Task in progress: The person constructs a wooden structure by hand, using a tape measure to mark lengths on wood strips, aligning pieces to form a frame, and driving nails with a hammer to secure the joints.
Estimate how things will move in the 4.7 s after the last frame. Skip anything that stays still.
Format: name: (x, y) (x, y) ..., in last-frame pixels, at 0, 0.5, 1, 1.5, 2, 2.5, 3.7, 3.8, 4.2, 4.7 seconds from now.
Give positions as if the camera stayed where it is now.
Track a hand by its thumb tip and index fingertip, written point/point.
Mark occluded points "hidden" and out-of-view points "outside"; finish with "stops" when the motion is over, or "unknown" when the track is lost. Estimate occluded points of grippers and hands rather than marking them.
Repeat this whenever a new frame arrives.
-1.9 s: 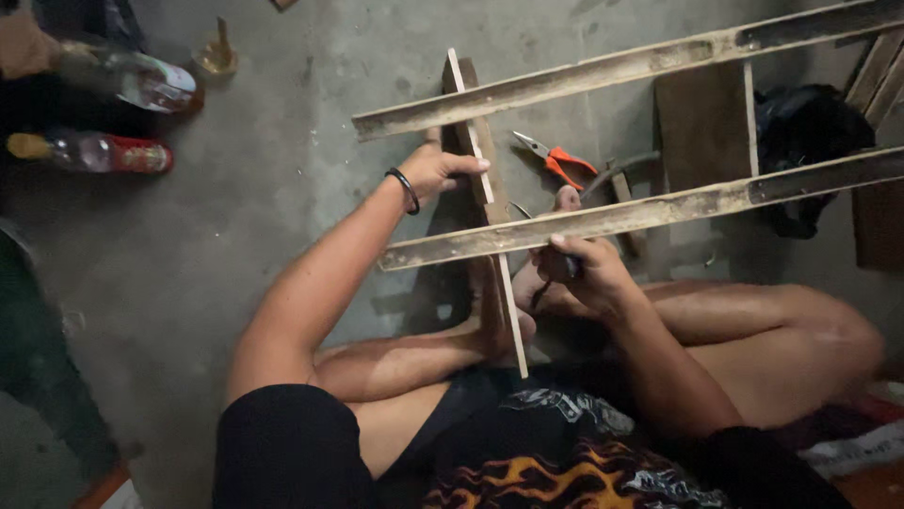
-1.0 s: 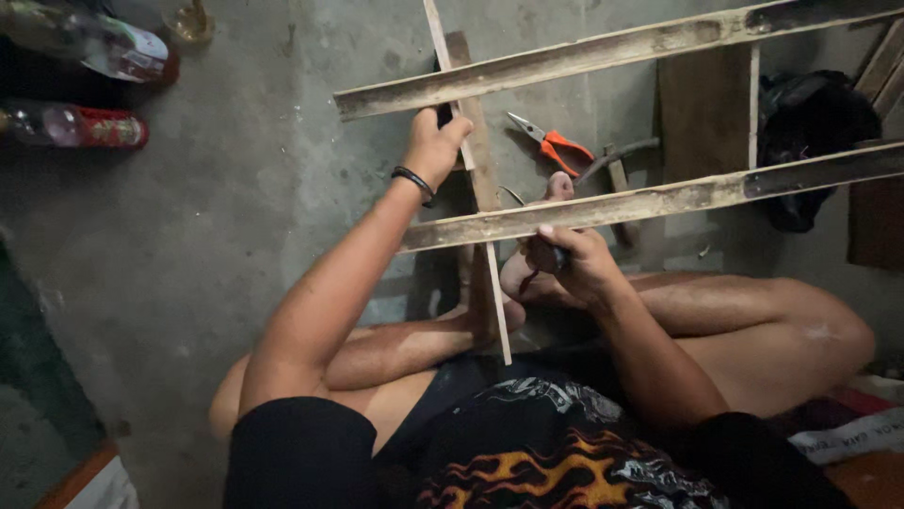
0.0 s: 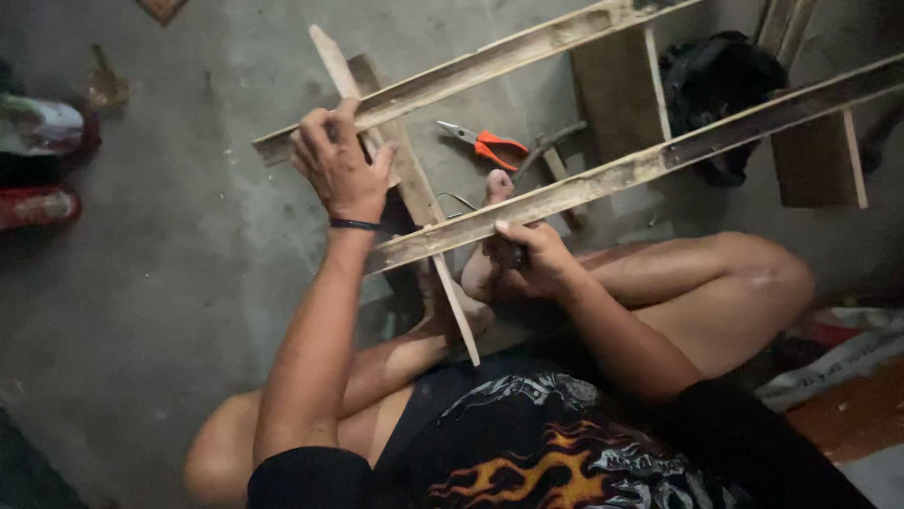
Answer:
thin tapered wooden slat: (353, 102) (366, 95) (360, 68) (365, 81) (358, 71) (363, 77) stops
left hand: (396, 147)/(355, 100) (415, 119)/(371, 82) (361, 64)/(351, 46) (365, 59)/(348, 39) (365, 65)/(346, 41) (365, 64)/(349, 37) (359, 65)/(347, 35) (359, 65)/(346, 36) (360, 65)/(347, 33) (367, 65)/(355, 36)
right hand: (500, 224)/(488, 224) (509, 221)/(504, 214) (508, 225)/(501, 217) (529, 298)/(514, 281) (418, 136)/(394, 100) (415, 130)/(393, 101) stops

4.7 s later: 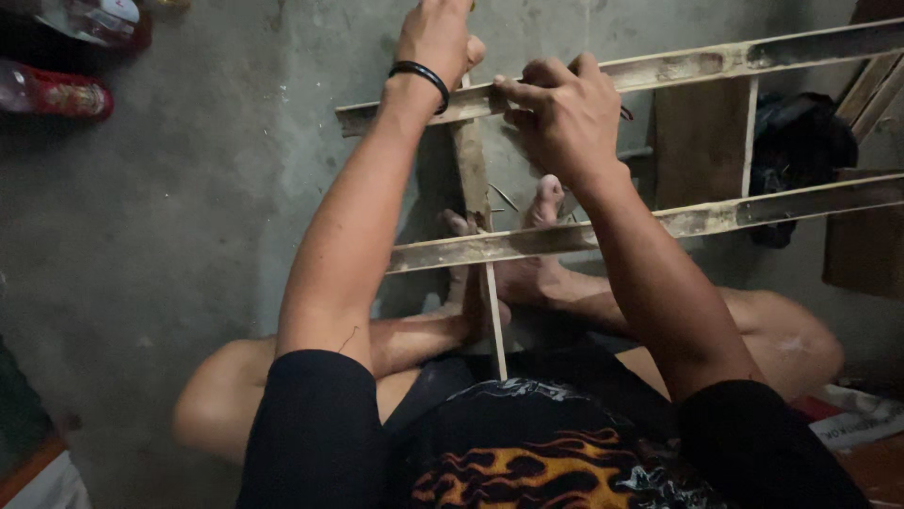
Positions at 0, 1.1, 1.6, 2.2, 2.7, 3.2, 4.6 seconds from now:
dark tape measure: hidden hidden hidden hidden (591, 119) (541, 131) (717, 127)
left hand: (468, 42)/(466, 10) (464, 42)/(465, 6) (460, 42)/(445, 4) (469, 127)/(476, 97) (464, 108)/(459, 94) (466, 120)/(459, 113) (487, 163)/(477, 139)
right hand: (510, 120)/(498, 85) (510, 120)/(500, 89) (512, 124)/(504, 90) (523, 116)/(512, 89) (596, 115)/(593, 79) (573, 109)/(541, 111) (714, 122)/(734, 104)

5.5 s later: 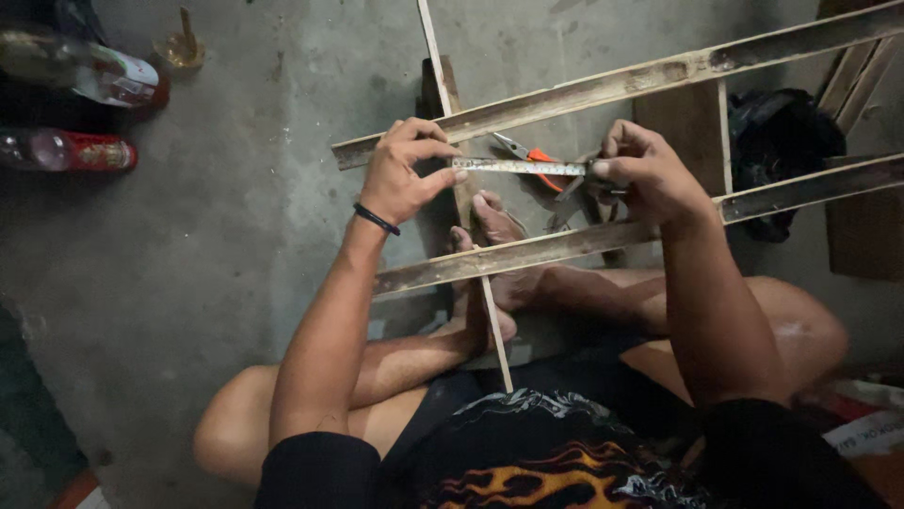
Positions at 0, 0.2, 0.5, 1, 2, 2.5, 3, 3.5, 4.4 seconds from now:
dark tape measure: (607, 174) (593, 166) (587, 161) (595, 154) (782, 90) (776, 91) (773, 93) stops
left hand: (460, 176)/(454, 151) (460, 175)/(452, 151) (461, 179)/(448, 134) (455, 163)/(451, 146) (459, 161)/(454, 148) (457, 162)/(452, 147) (458, 160)/(453, 147) (460, 157)/(455, 142) (462, 153)/(464, 107)
right hand: (599, 169)/(612, 156) (582, 156)/(582, 145) (572, 148)/(562, 148) (574, 136)/(572, 137) (807, 61)/(809, 65) (796, 78)/(811, 66) (785, 78)/(802, 67) (780, 76)/(798, 66) (786, 82)/(801, 67)

